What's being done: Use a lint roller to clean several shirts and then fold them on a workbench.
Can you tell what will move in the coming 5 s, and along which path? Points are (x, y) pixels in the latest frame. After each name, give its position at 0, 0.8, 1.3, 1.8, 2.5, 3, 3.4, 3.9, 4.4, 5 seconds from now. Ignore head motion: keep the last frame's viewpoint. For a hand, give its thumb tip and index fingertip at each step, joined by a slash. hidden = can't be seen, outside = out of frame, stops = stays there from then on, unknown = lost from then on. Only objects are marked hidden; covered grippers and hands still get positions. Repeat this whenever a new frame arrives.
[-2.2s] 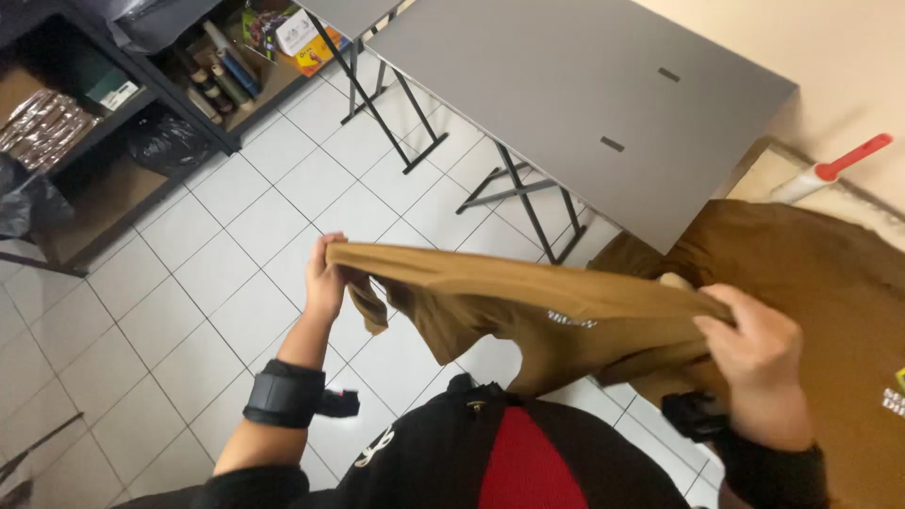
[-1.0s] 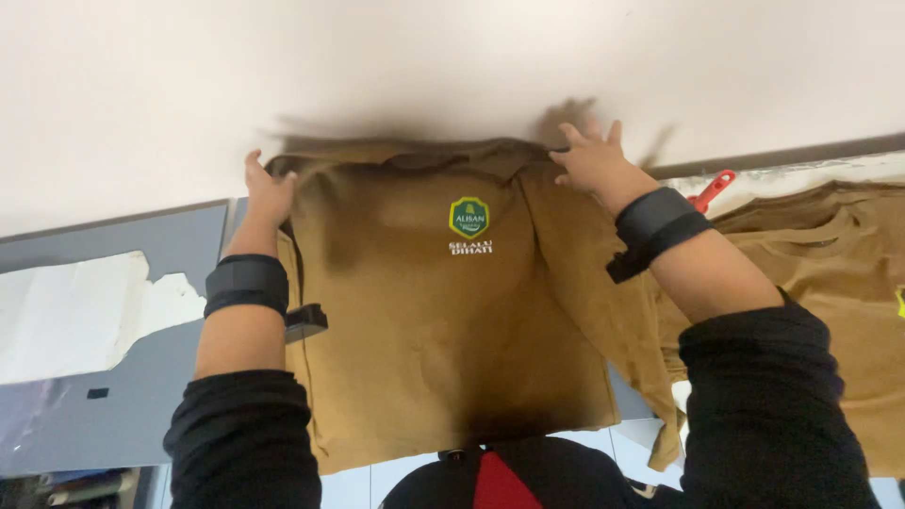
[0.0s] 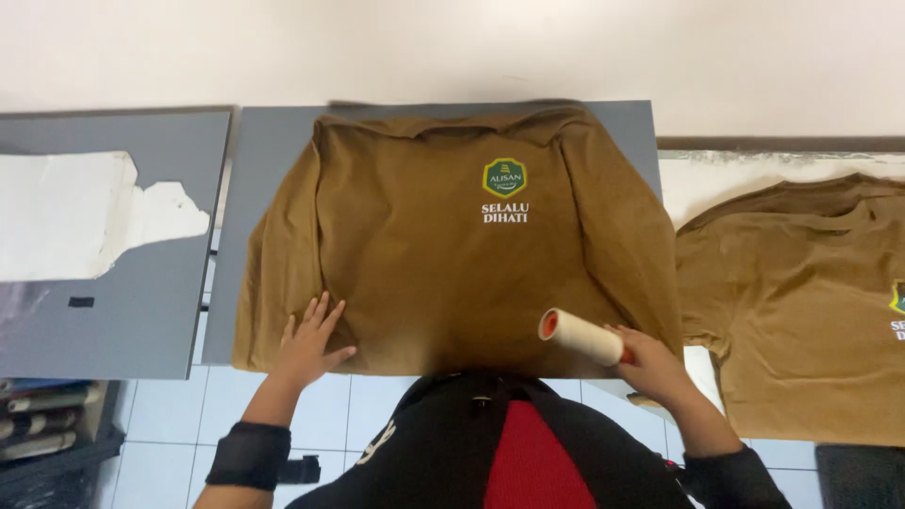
brown long-sleeve shirt with green logo: (455, 252) (442, 267) (442, 269) (455, 228) (467, 227) (469, 229) (474, 212) stops
lint roller with red handle: (594, 341) (563, 273) (569, 332) (582, 288) (600, 233) (555, 246) (447, 343) (570, 286) (590, 282) (597, 282)
left hand: (354, 352)/(340, 301) (356, 301)/(346, 258) (289, 346)/(269, 335) (336, 315)/(336, 293) (342, 309)/(350, 290) (354, 328)/(342, 279) stops
right hand: (610, 364)/(605, 331) (585, 293)/(581, 269) (578, 355)/(592, 314) (592, 316)/(606, 302) (606, 261)/(619, 267) (569, 272)/(584, 267) (476, 361)/(479, 343) (585, 312)/(594, 305) (598, 302)/(601, 301) (604, 305)/(609, 301)

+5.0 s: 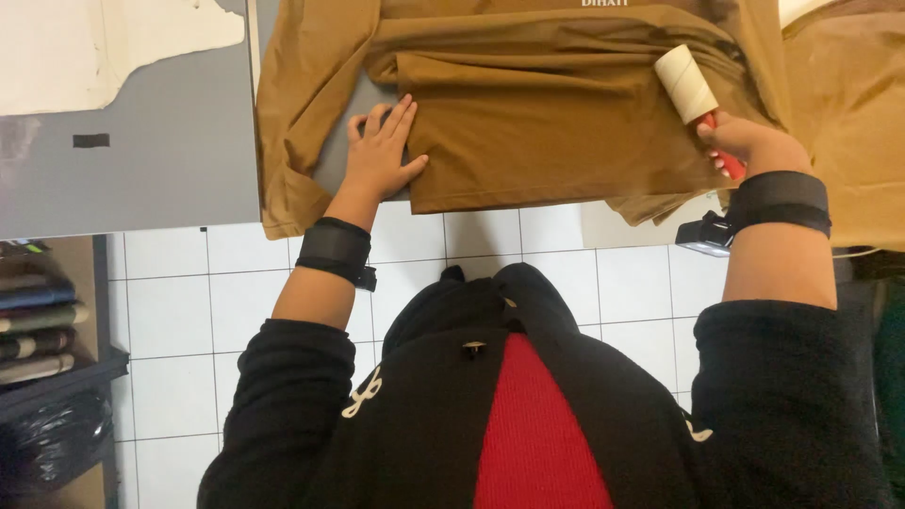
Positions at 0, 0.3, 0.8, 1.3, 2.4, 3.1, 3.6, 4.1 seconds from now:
lint roller with red handle: (696, 100) (731, 87) (620, 161) (714, 140) (591, 137) (532, 175) (670, 105) (521, 177)
left hand: (423, 160)/(411, 103) (424, 160)/(411, 106) (421, 158)/(409, 101) (421, 158)/(408, 102) (420, 168)/(410, 124) (427, 175)/(410, 113) stops
right hand: (694, 131)/(696, 129) (734, 119)/(744, 113) (637, 191)/(654, 183) (713, 172)/(734, 167) (600, 171)/(617, 161) (552, 200)/(567, 190) (665, 143)/(687, 140) (540, 207)/(554, 192)

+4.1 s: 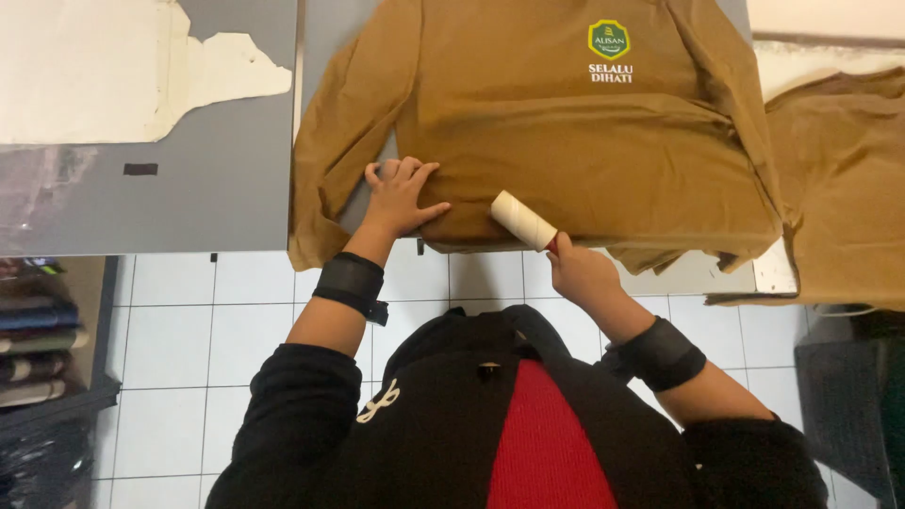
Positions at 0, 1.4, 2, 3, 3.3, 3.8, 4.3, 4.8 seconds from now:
lint roller with red handle: (534, 229) (796, 136) outside (730, 183) (552, 215) (731, 167) (525, 209) (680, 156)
left hand: (447, 210)/(433, 165) (440, 202)/(429, 151) (427, 216)/(416, 165) (433, 210)/(425, 175) (435, 210)/(422, 155) (446, 209)/(421, 153) (441, 208)/(417, 152) (439, 203)/(414, 150)
right hand: (552, 257)/(564, 245) (771, 170)/(782, 175) outside (709, 217)/(724, 208) (574, 239)/(582, 218) (718, 198)/(732, 197) (550, 238)/(552, 219) (669, 188)/(688, 179)

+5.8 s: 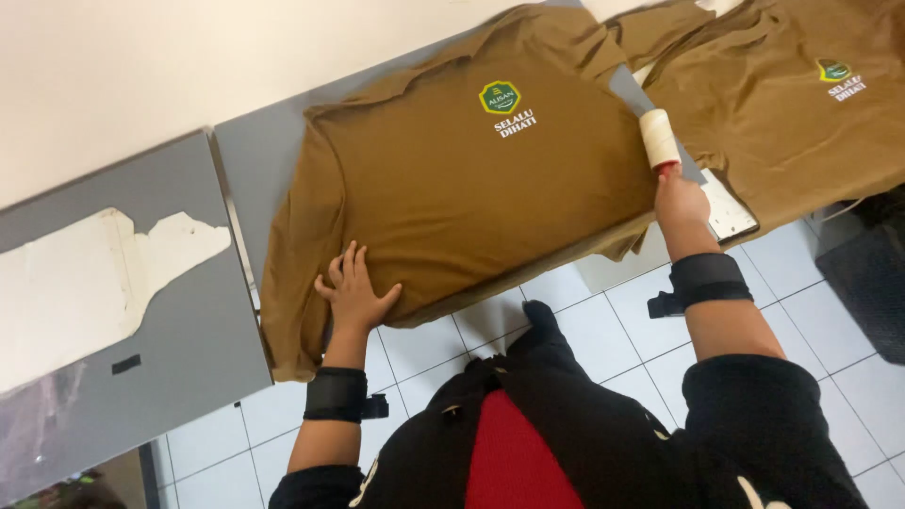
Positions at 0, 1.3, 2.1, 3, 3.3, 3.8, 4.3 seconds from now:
lint roller with red handle: (662, 150) (565, 208) (439, 222) (537, 202) (537, 152) (580, 92) (649, 103)
right hand: (653, 179)/(671, 167) (576, 239)/(587, 222) (462, 245)/(465, 228) (571, 210)/(565, 196) (566, 159)/(568, 146) (611, 100)/(615, 91) (669, 131)/(674, 123)

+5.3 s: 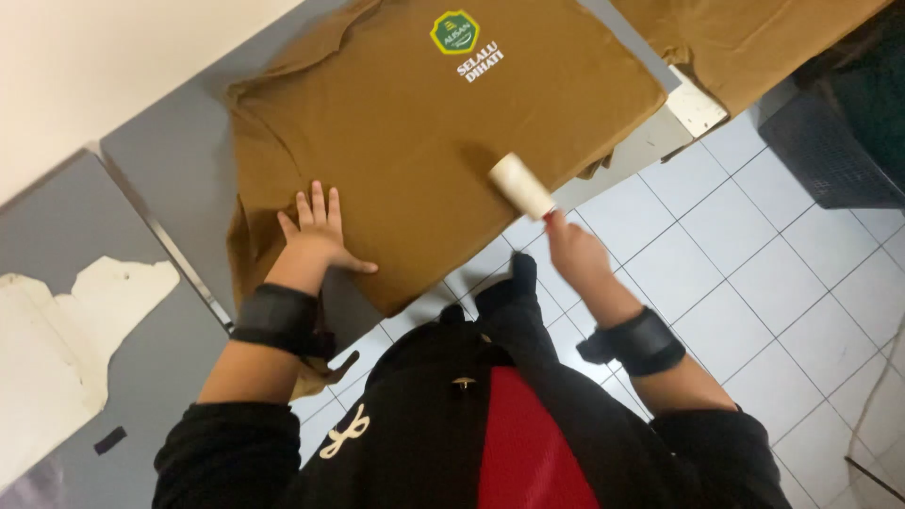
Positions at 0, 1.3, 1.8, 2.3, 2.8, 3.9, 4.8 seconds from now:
lint roller with red handle: (532, 197) (635, 96) (354, 79) outside (518, 37) (592, 130) (582, 125)
left hand: (373, 275)/(329, 188) (363, 278)/(330, 190) (353, 278)/(321, 189) (352, 280)/(321, 190) (349, 282)/(319, 194) (402, 192)/(386, 144) (299, 127)/(310, 95)
right hand: (548, 230)/(558, 223) (645, 120)/(665, 113) (386, 82)/(396, 70) outside (545, 51)/(552, 40) (602, 156)/(612, 152) (559, 152)/(573, 158)

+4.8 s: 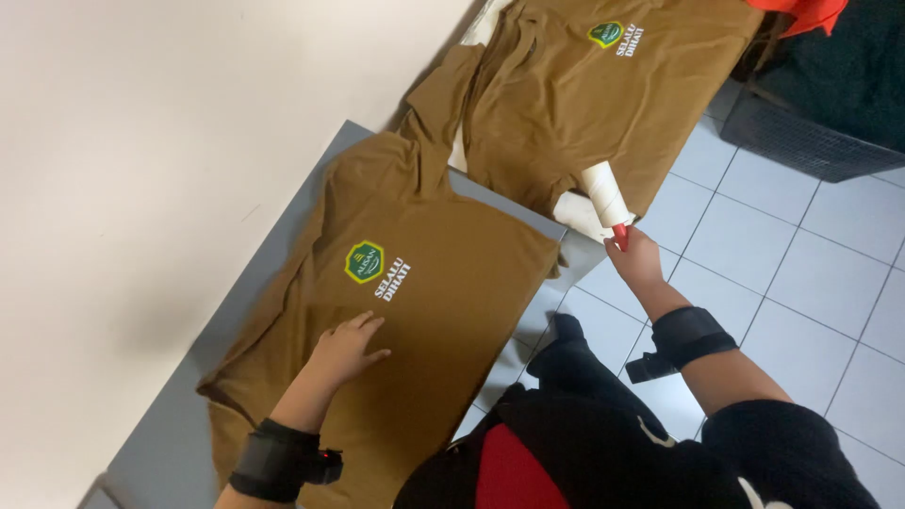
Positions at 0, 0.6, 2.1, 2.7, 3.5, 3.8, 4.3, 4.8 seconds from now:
brown long-sleeve shirt with green logo: (375, 339) (349, 289) (385, 287) (382, 255) (465, 276) (460, 292) (464, 283) (469, 299)
lint roller with red handle: (611, 208) (609, 180) (638, 165) (641, 161) (688, 104) (684, 53) (698, 28) (665, 91)
left hand: (386, 354)/(379, 319) (481, 149)/(467, 140) (504, 105)/(484, 88) (482, 18)/(463, 1) (504, 137)/(490, 112) (437, 155)/(414, 129) (440, 163)/(419, 132) (429, 165)/(411, 130)
right hand: (604, 241)/(619, 238) (624, 211)/(622, 193) (646, 192)/(646, 185) (648, 189)/(648, 182) (677, 133)/(677, 129) (665, 90)/(678, 86) (673, 70)/(683, 60) (684, 129)/(668, 117)

